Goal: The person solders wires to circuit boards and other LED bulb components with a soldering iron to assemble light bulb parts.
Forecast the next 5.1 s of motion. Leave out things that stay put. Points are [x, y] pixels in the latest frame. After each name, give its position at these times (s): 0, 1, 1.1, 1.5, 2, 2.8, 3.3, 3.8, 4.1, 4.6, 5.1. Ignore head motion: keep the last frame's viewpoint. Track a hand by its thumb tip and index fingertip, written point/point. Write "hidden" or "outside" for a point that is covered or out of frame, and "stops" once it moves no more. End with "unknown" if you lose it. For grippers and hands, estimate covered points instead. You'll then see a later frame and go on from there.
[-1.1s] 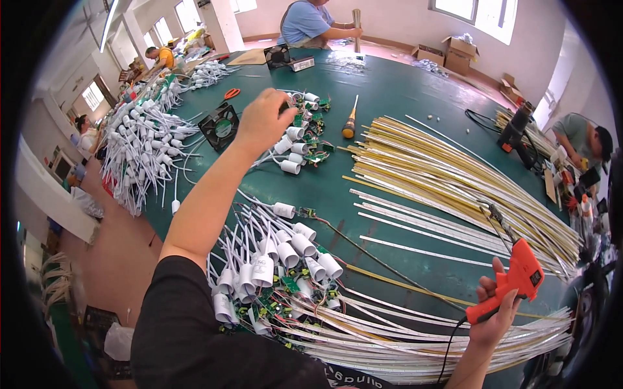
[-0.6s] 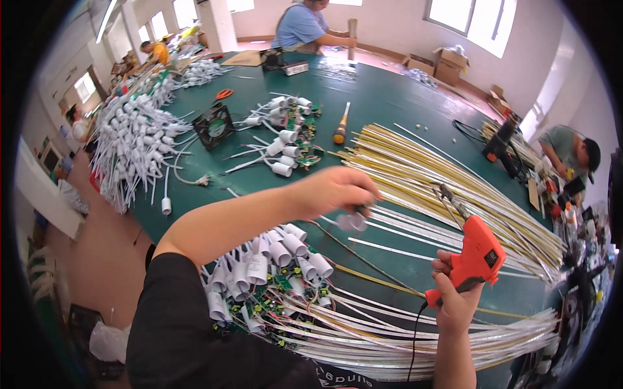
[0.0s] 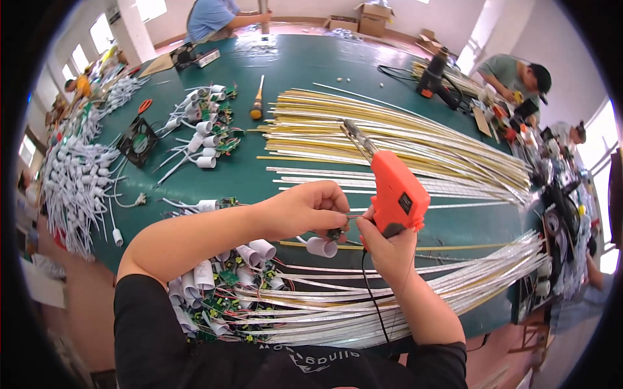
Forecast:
orange soldering gun: [396, 193] [391, 199] [388, 201] [416, 196] [405, 200] [385, 212] [364, 226] [352, 231] [350, 232] [364, 225] [368, 223]
white bulb socket with wired circuit board: [323, 244] [312, 247] [308, 248] [254, 223] [210, 200] stops
left hand: [345, 220]/[345, 215] [353, 224]/[345, 243] [352, 230]/[339, 241] [273, 167]/[266, 169] [282, 226]/[277, 229] [286, 212]/[283, 214] stops
right hand: [362, 221]/[373, 204] [357, 228]/[366, 208] [355, 232]/[362, 212] [375, 226]/[384, 204] [370, 234]/[375, 211] [373, 243]/[373, 213] [354, 256]/[354, 229] [345, 259]/[346, 241] [343, 260]/[345, 238] [352, 254]/[355, 235] [356, 253]/[359, 227]

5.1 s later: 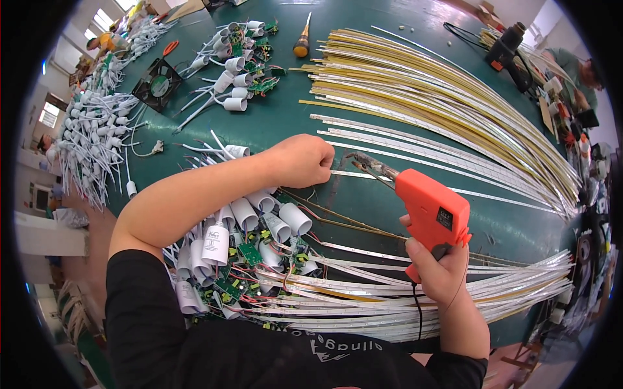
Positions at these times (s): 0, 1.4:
left hand: [323, 173]/[318, 171] [312, 193]/[311, 187]

